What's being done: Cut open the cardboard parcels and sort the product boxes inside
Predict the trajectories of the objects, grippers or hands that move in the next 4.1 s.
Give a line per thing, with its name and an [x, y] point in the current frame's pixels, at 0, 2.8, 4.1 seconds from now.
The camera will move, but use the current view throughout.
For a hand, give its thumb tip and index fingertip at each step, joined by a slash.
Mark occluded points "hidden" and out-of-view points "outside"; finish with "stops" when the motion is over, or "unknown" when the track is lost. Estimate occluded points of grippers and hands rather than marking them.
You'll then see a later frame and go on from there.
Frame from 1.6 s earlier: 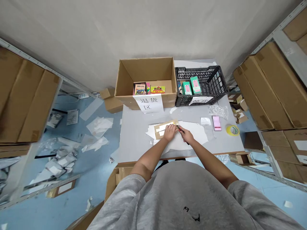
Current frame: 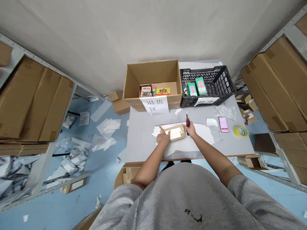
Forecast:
red and black utility knife: [188, 123] hidden [191, 137]
left hand: [169, 131]/[162, 124] [184, 137]/[182, 124] [186, 134]/[181, 130]

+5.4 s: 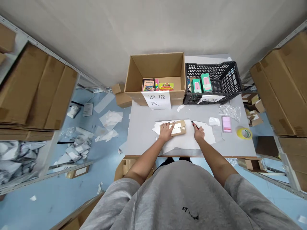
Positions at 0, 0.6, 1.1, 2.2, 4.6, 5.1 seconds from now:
left hand: [172, 136]/[174, 122] [163, 126]/[162, 121] [166, 131]/[165, 123] [161, 126]/[157, 122] [170, 140]/[160, 125] [166, 136]/[161, 122]
right hand: [193, 130]/[194, 124] [181, 125]/[179, 127] [179, 132]/[177, 119] [185, 123]/[189, 118] [180, 132]/[186, 122] [179, 131]/[183, 120]

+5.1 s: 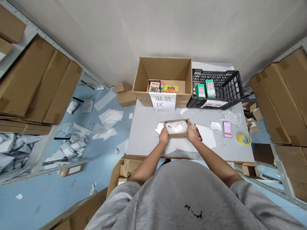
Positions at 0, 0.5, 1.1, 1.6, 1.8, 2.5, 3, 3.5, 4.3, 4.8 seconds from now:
white wrapping paper: [177, 127] [177, 127] [177, 127] [177, 127] [177, 127] [178, 127] [178, 129] [176, 129] [177, 134] [176, 133]
left hand: [169, 137]/[165, 123] [169, 125]/[165, 116] [168, 116]/[170, 114] [172, 120]/[173, 116] [173, 120]/[173, 120] [174, 131]/[177, 125] [175, 128]/[175, 128] [173, 126]/[173, 127] [173, 130]/[173, 127] [173, 128]/[174, 124]
right hand: [182, 134]/[186, 122] [185, 121]/[187, 114] [187, 118]/[186, 115] [187, 122]/[183, 116] [187, 122]/[183, 119] [179, 129]/[181, 130] [183, 130]/[181, 130] [176, 129]/[180, 133] [179, 131]/[178, 128] [178, 128]/[174, 123]

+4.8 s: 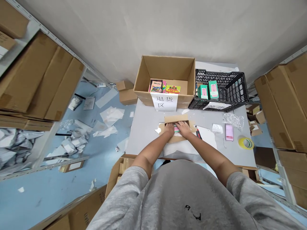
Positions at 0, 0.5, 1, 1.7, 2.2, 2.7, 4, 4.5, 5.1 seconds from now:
small cardboard parcel with white lining: [177, 129] [179, 129] [179, 128] [178, 128] [177, 124] [176, 123] [179, 134] stops
green and pink product box: [177, 129] [177, 128] [178, 128] [180, 122] [186, 116] [188, 114] [186, 113] [184, 110] [182, 109]
white wrapping paper: [177, 134] [178, 135] [177, 133] [177, 133] [178, 128] [178, 124] [181, 131] stops
left hand: [173, 129]/[174, 125] [174, 132]/[176, 125] [172, 130]/[174, 121] [170, 126]/[171, 125] [175, 127]/[179, 122] [174, 126]/[173, 124] [185, 115]/[183, 107] [183, 111]/[178, 104] [182, 108]/[177, 101]
right hand: [179, 130]/[175, 124] [179, 130]/[177, 125] [180, 131]/[178, 125] [183, 129]/[183, 120] [184, 123]/[188, 115] [185, 121]/[190, 113] [186, 111]/[186, 107] [183, 113]/[186, 104] [187, 111]/[184, 107]

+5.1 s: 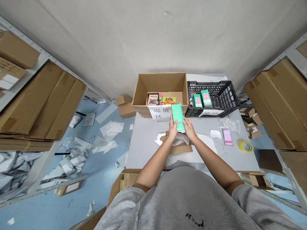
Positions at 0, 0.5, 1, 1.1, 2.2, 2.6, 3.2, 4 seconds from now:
green and pink product box: [178, 118] [176, 116] [176, 115] [176, 115] [195, 109] [202, 92] [197, 97] [202, 97]
left hand: [178, 117]/[173, 111] [176, 115]/[171, 115] [174, 116]/[168, 113] [178, 116]/[168, 112] [195, 108]/[189, 104] [204, 91]/[200, 92] [199, 98]/[192, 98] [167, 144]/[161, 139]

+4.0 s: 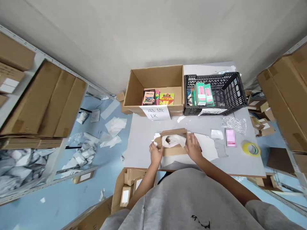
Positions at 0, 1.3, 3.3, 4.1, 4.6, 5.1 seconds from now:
small cardboard parcel with white lining: [173, 142] [291, 143] hidden hidden hidden hidden
taped cardboard parcel with white label: hidden hidden [154, 191] [130, 188] [126, 190] [135, 184]
left hand: [161, 146]/[156, 141] [206, 136]/[210, 130] unknown
right hand: [187, 145]/[187, 134] [224, 136]/[221, 128] [148, 186]/[151, 182] [135, 190]/[126, 188] [132, 193]/[126, 188] [137, 188]/[134, 180]

